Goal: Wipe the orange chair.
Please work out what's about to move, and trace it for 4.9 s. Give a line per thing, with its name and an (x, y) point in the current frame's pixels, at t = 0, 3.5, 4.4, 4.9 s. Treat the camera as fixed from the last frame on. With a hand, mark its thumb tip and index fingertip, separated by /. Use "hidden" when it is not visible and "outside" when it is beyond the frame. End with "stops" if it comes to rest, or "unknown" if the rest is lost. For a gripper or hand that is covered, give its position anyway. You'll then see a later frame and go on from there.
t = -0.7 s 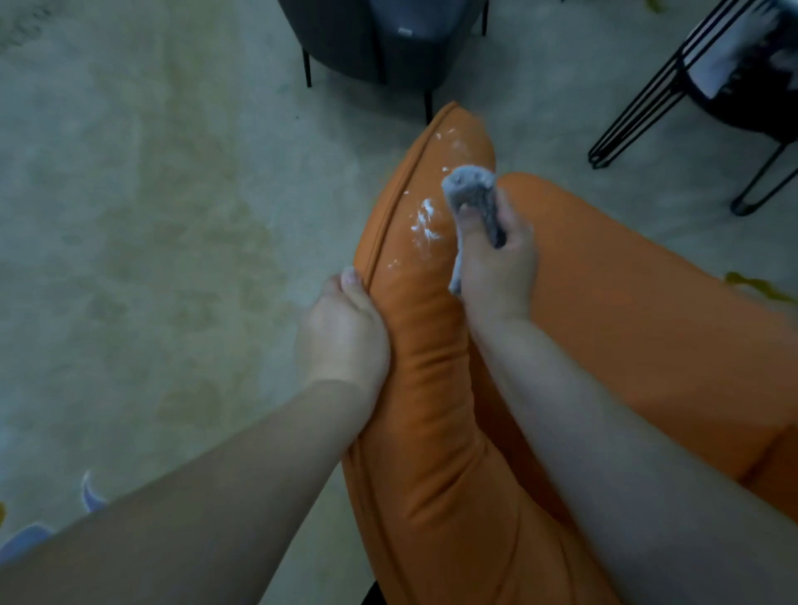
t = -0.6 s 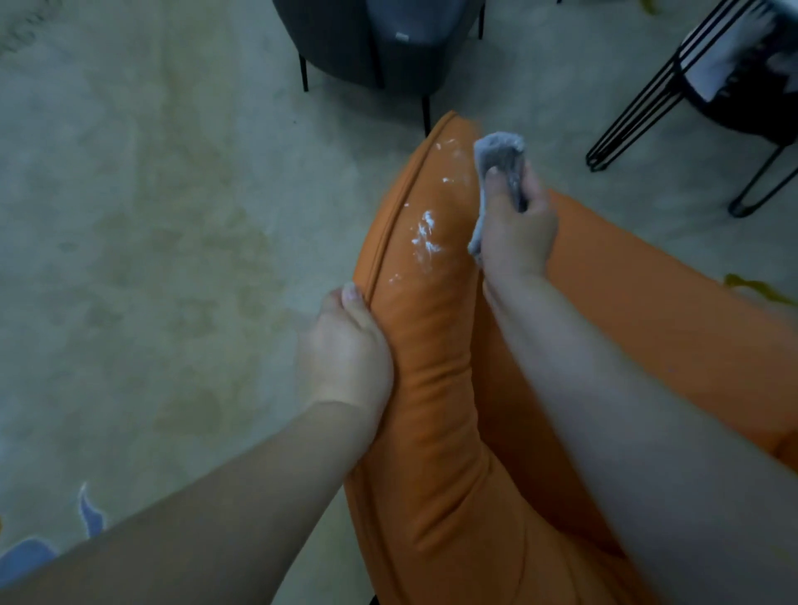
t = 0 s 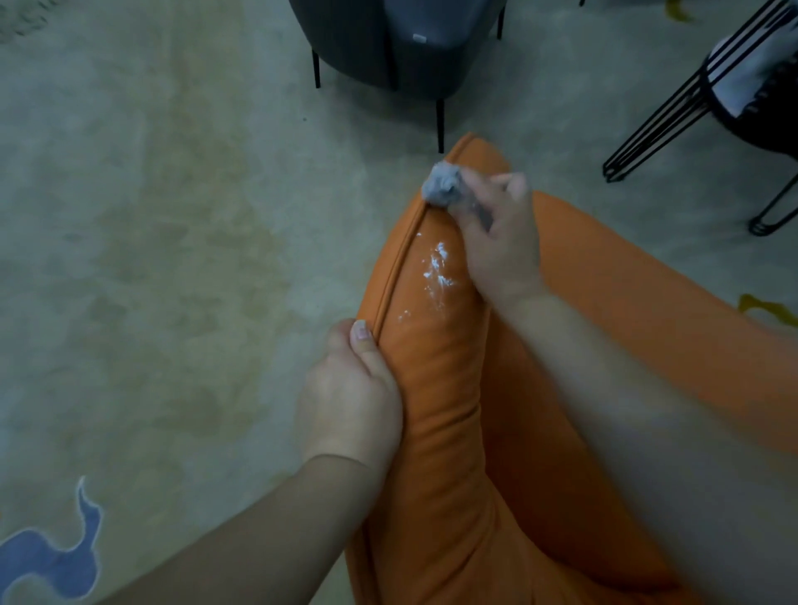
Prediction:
small grey cleaning cloth: (449, 190) hidden (494, 421) (529, 445)

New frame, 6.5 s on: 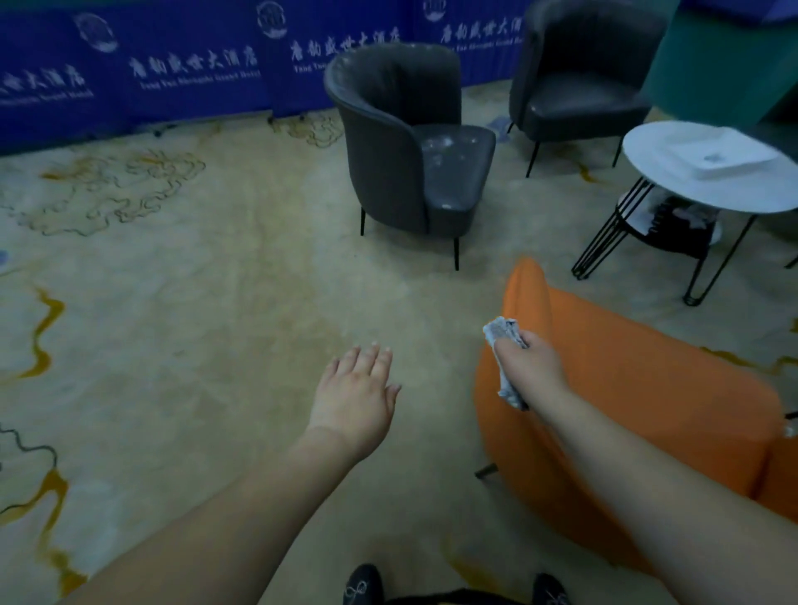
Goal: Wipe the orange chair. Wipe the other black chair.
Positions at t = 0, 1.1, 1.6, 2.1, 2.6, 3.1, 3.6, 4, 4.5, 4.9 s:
small grey cleaning cloth: (505, 343) (498, 204) (486, 164) (538, 131) (545, 105) (542, 78) (503, 66) (472, 71) (431, 93) (420, 133)
left hand: (396, 379)/(387, 344) (407, 209)/(404, 194) (404, 160)/(406, 148) (462, 133)/(462, 126) (475, 111)/(474, 107) (484, 88)/(479, 87) (465, 93)/(453, 96) (443, 103)/(431, 107) (435, 125)/(421, 131) (447, 166)/(430, 175)
right hand: (497, 340)/(498, 353) (492, 197)/(505, 196) (480, 157)/(487, 164) (534, 128)/(534, 131) (541, 101)/(542, 106) (538, 74)/(540, 79) (500, 66)/(501, 69) (470, 69)/(470, 74) (431, 91)/(423, 94) (420, 131)/(411, 134)

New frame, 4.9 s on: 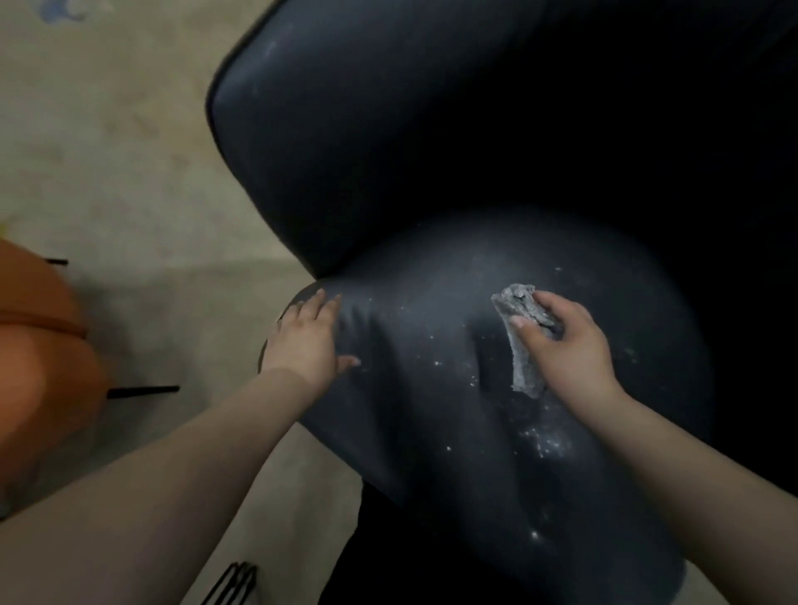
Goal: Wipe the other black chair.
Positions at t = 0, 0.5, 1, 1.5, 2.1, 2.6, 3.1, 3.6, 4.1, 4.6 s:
small grey cleaning cloth: (524, 318) (398, 259) (376, 255) (337, 277) (349, 339) (363, 376) (391, 393) (408, 340) (446, 299) (457, 273)
left hand: (359, 356)/(333, 289) (346, 369)/(320, 312) (328, 373)/(302, 319) (306, 374)/(287, 326) (346, 385)/(315, 329) (332, 376)/(316, 331) (350, 375)/(337, 334) (376, 337)/(367, 300) (414, 296)/(384, 252) (426, 307)/(388, 241)
right hand: (518, 314)/(531, 288) (401, 266)/(404, 240) (382, 261)/(381, 240) (344, 280)/(343, 259) (360, 346)/(347, 329) (373, 385)/(357, 365) (400, 400)/(385, 380) (419, 350)/(407, 326) (455, 311)/(445, 287) (466, 283)/(455, 258)

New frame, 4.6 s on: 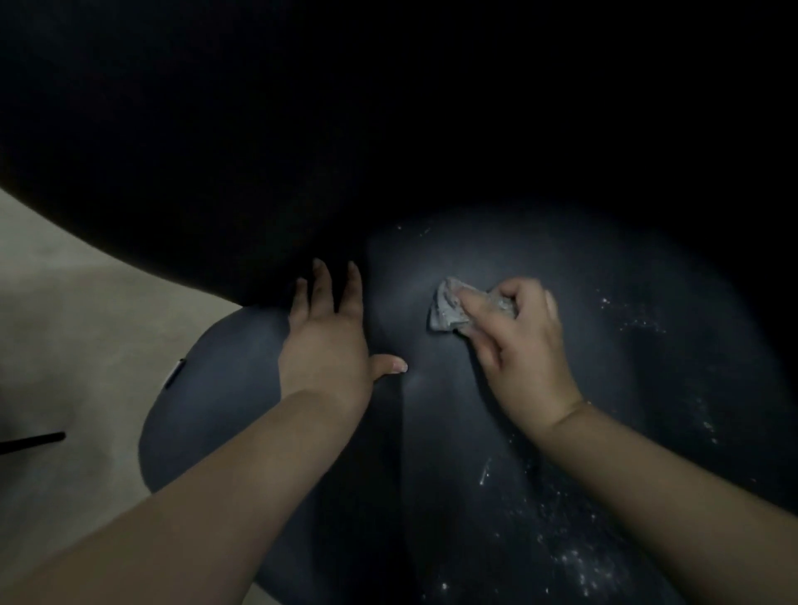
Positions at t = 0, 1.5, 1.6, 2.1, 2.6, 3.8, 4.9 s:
small grey cleaning cloth: (458, 307) (482, 319) (518, 263) (560, 297) (576, 366) (666, 322) (511, 476)
left hand: (409, 354)/(351, 253) (465, 336)/(433, 240) (464, 341)/(439, 244) (481, 357)/(470, 253) (505, 373)/(507, 268) (497, 371)/(506, 276) (432, 459)/(453, 393)
right hand: (471, 322)/(455, 284) (495, 334)/(481, 300) (539, 276)/(528, 244) (576, 310)/(567, 280) (595, 377)/(582, 345) (670, 344)/(683, 310) (524, 494)/(513, 457)

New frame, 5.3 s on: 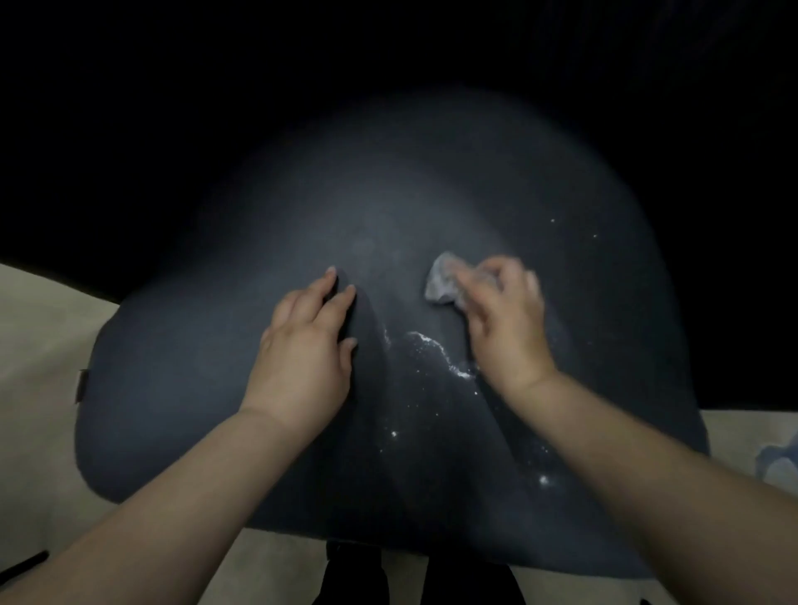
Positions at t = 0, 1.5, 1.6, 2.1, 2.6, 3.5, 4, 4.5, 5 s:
small grey cleaning cloth: (449, 279) (533, 303) (548, 312) (574, 336) (587, 382) (532, 382) (497, 354) (424, 363) (484, 311)
left hand: (346, 341)/(346, 285) (354, 282)/(352, 233) (351, 290)/(351, 239) (327, 344)/(322, 291) (337, 356)/(337, 300) (327, 373)/(327, 319) (341, 368)/(333, 312) stops
right hand: (468, 301)/(451, 269) (541, 332)/(537, 290) (562, 336)/(564, 295) (578, 370)/(592, 327) (579, 411)/(613, 374) (520, 411)/(564, 379) (504, 380)/(515, 338) (426, 381)/(433, 338) (485, 324)/(494, 306)

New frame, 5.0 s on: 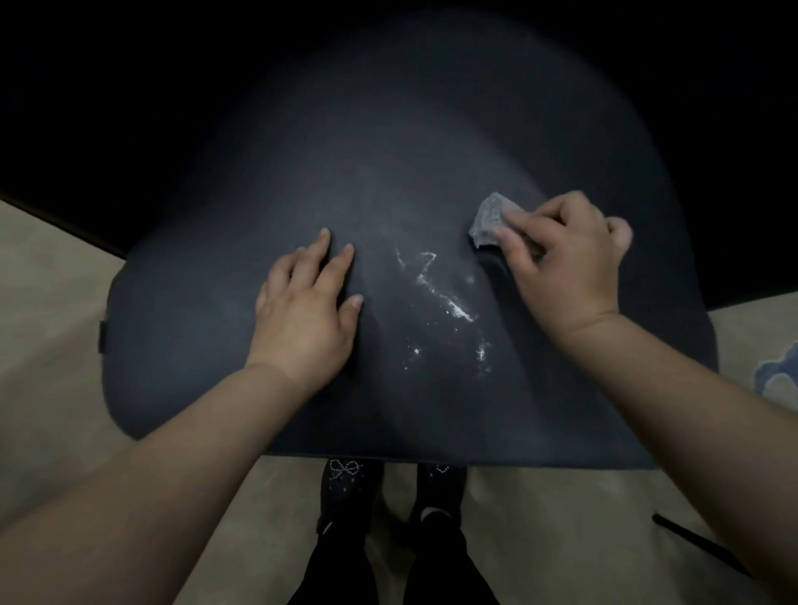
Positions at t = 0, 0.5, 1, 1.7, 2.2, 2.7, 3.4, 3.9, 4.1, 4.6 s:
small grey cleaning cloth: (495, 222) (488, 245) (435, 225) (466, 239) (490, 249) (469, 280) (391, 376) (453, 340) (490, 335) (496, 321)
left hand: (356, 294)/(345, 242) (349, 298)/(343, 247) (349, 300)/(342, 249) (347, 311)/(341, 260) (356, 334)/(347, 280) (355, 351)/(347, 296) (348, 364)/(346, 304) (359, 354)/(352, 300) (370, 346)/(360, 291) (400, 329)/(390, 275)
right hand: (498, 233)/(504, 217) (497, 263)/(499, 219) (441, 241)/(438, 204) (470, 254)/(468, 212) (499, 254)/(507, 213) (475, 289)/(491, 248) (401, 400)/(392, 356) (456, 353)/(459, 316) (480, 348)/(488, 315) (487, 331)/(495, 298)

